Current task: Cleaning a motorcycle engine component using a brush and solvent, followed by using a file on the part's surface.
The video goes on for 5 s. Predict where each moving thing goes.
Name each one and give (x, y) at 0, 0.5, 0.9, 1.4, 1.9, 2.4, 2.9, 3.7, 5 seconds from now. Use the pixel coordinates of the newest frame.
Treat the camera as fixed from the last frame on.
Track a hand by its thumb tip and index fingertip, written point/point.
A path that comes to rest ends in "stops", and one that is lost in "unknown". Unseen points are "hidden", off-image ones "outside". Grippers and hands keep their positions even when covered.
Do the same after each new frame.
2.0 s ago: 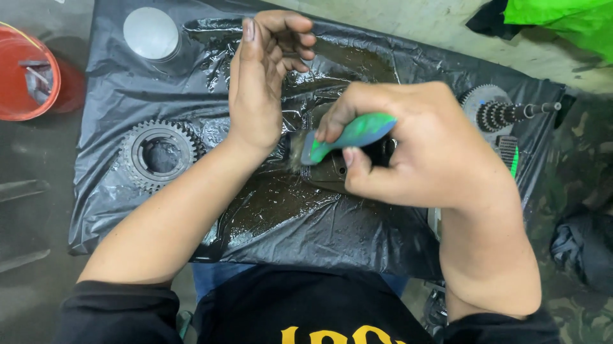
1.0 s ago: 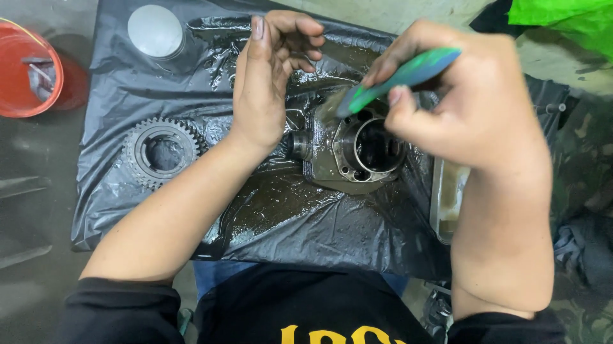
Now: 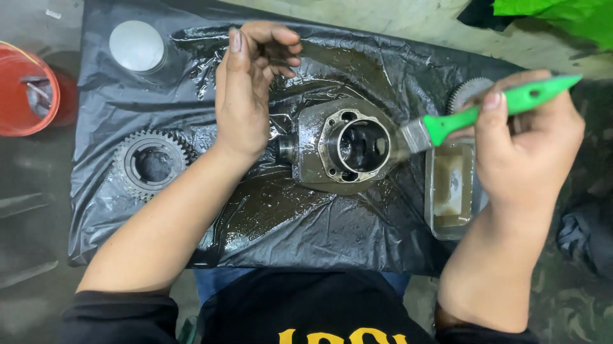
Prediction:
green-handled paintbrush: (469, 117) (473, 139) (474, 153) (467, 157) (471, 152) (546, 159) (490, 167) (480, 165) (480, 165)
long wooden wire brush: (499, 193) (499, 193) (499, 193) (499, 193) (499, 193) (499, 193) (499, 193) (499, 193) (578, 224)
left hand: (233, 41)/(290, 41) (254, 49)/(300, 48) (255, 49)/(300, 50) (269, 57)/(312, 60) (279, 62)/(319, 64) (320, 79)/(336, 81) (343, 99)/(350, 99) (347, 109)/(355, 109) (351, 107)/(358, 98)
right hand: (492, 86)/(488, 101) (502, 116)/(489, 127) (505, 130)/(495, 138) (497, 137)/(490, 147) (503, 136)/(496, 142) (581, 150)/(587, 149) (513, 154)/(518, 131) (496, 201)/(499, 202) (564, 244)/(583, 224)

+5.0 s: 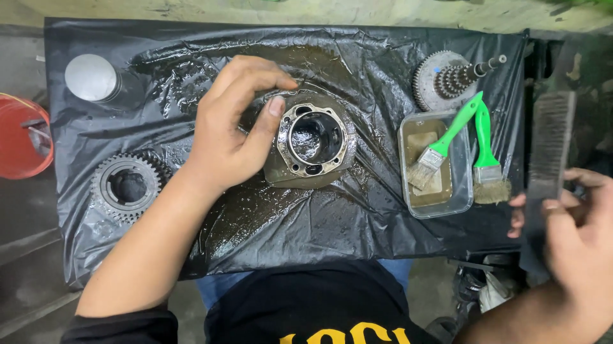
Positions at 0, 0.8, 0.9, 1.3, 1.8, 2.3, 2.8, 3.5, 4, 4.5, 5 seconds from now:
long wooden wire brush: (546, 182) (450, 148) (442, 150) (430, 148) (360, 168) (353, 163) (355, 165) (361, 159) (362, 163) (371, 171) (381, 182)
left hand: (279, 99)/(290, 89) (210, 107)/(231, 94) (207, 115)/(226, 92) (213, 112)/(227, 92) (356, 82)/(350, 47) (351, 70)/(350, 32) (354, 73)/(350, 37) (354, 72)/(357, 48) (353, 160)/(359, 134) (340, 162)/(355, 139) (338, 164)/(356, 140)
right hand: (548, 205)/(564, 181) (465, 198)/(470, 161) (458, 195)/(461, 160) (449, 196)/(452, 165) (358, 216)/(364, 164) (344, 180)/(350, 130) (353, 191)/(358, 146) (354, 190)/(358, 141) (357, 216)/(362, 165) (367, 223)/(364, 168) (383, 230)/(376, 175)

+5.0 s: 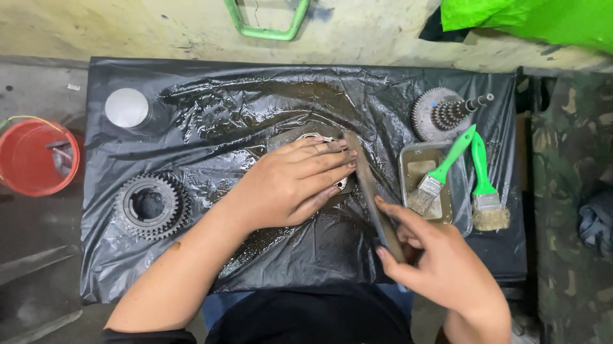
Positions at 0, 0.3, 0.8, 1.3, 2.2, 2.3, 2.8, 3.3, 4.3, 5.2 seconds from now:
long wooden wire brush: (375, 208) (353, 164) (352, 161) (359, 186) (367, 190) (380, 204) (371, 210) (362, 196) (352, 162) (367, 179)
left hand: (338, 191)/(354, 170) (339, 190)/(356, 167) (338, 190)/(354, 169) (337, 191)/(352, 170) (326, 189)/(337, 173) (326, 188)/(331, 172) (335, 171)/(341, 155) (343, 186)/(374, 156) (346, 200)/(376, 160) (349, 201)/(377, 161)
right hand: (380, 254)/(374, 202) (352, 220)/(359, 168) (349, 212)/(356, 170) (360, 237)/(360, 185) (377, 240)/(369, 187) (397, 249)/(383, 200) (374, 264)/(372, 210) (362, 247)/(363, 195) (349, 212)/(360, 175) (376, 221)/(373, 176)

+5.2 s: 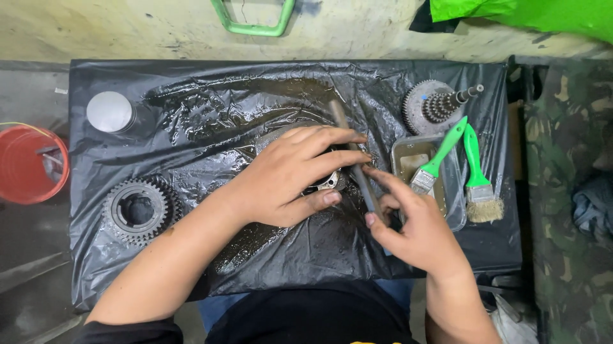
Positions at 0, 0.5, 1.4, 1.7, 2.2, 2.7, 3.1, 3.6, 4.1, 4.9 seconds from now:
long wooden wire brush: (359, 175) (392, 182) (490, 64) (493, 59) (506, 40) (507, 44) (526, 47) (523, 56) (486, 122) (436, 93)
metal gear shaft: (441, 106) (441, 106) (441, 105) (443, 100) (453, 81) (454, 82) (467, 85) (476, 88) stops
clear plastic solvent container: (429, 183) (429, 183) (429, 183) (429, 183) (429, 183) (429, 183) (429, 183) (429, 183) (429, 183) (419, 137)
right hand: (369, 216)/(365, 171) (397, 218)/(395, 177) (467, 85)/(477, 90) (472, 79)/(496, 94) (484, 55)/(500, 57) (487, 60)/(497, 62) (505, 64)/(514, 62) (498, 77)/(510, 67) (475, 153)/(487, 161) (442, 117)/(458, 128)

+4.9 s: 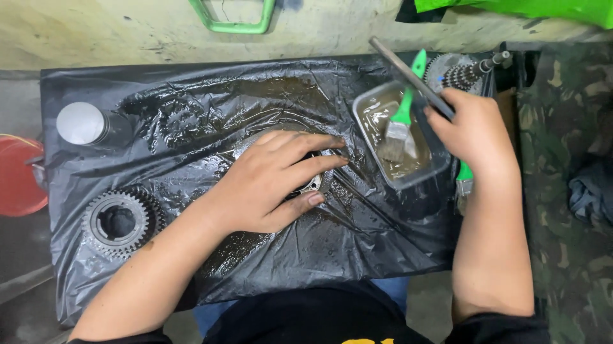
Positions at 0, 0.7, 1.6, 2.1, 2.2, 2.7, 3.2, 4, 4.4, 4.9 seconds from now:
green-handled paintbrush with pale bristles: (465, 178) (463, 168) (436, 127) stops
long wooden wire brush: (421, 86) (476, 116) (448, 77) (328, 103) (325, 113) (321, 149) (320, 150) (361, 182) (378, 189) (363, 180)
clear plastic solvent container: (402, 134) (393, 121) stops
left hand: (320, 194)/(343, 162) (321, 193)/(342, 159) (322, 195)/(343, 161) (323, 188)/(337, 157) (319, 183)/(332, 156) (315, 178)/(327, 161) (314, 177)/(327, 162) (312, 172)/(329, 160) (311, 174)/(331, 161) (318, 179)/(331, 161)
right hand: (429, 110)/(445, 121) (469, 147)/(489, 154) (444, 106)/(456, 108) (352, 146)/(343, 107) (346, 151)/(331, 110) (335, 195)/(332, 159) (328, 198)/(333, 163) (371, 212)/(358, 179) (390, 210)/(375, 183) (375, 206)/(362, 178)

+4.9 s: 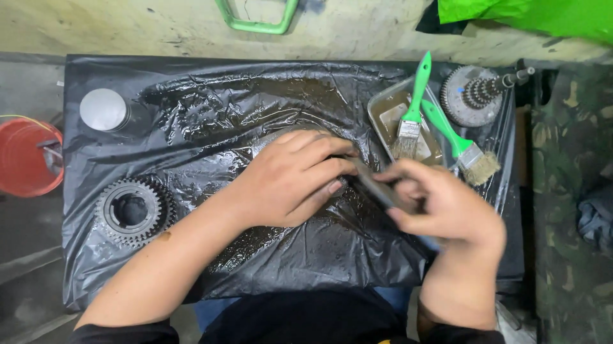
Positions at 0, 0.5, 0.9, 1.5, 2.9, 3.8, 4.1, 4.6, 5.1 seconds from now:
long wooden wire brush: (379, 188) (368, 185) (384, 191) (337, 153) (347, 160) (372, 187) (390, 195) (389, 190) (391, 195)
left hand: (339, 184)/(353, 167) (331, 184)/(350, 169) (329, 183)/(352, 166) (338, 186)/(352, 168) (328, 185)/(353, 168) (328, 184)/(351, 167) (325, 183)/(352, 168) (315, 199)/(299, 194) (299, 195)/(278, 198)
right hand: (390, 215)/(379, 186) (371, 212)/(363, 183) (389, 216)/(380, 188) (343, 196)/(350, 167) (350, 199)/(357, 168) (375, 210)/(371, 182) (398, 217)/(388, 188) (402, 214)/(393, 188) (404, 220)/(393, 194)

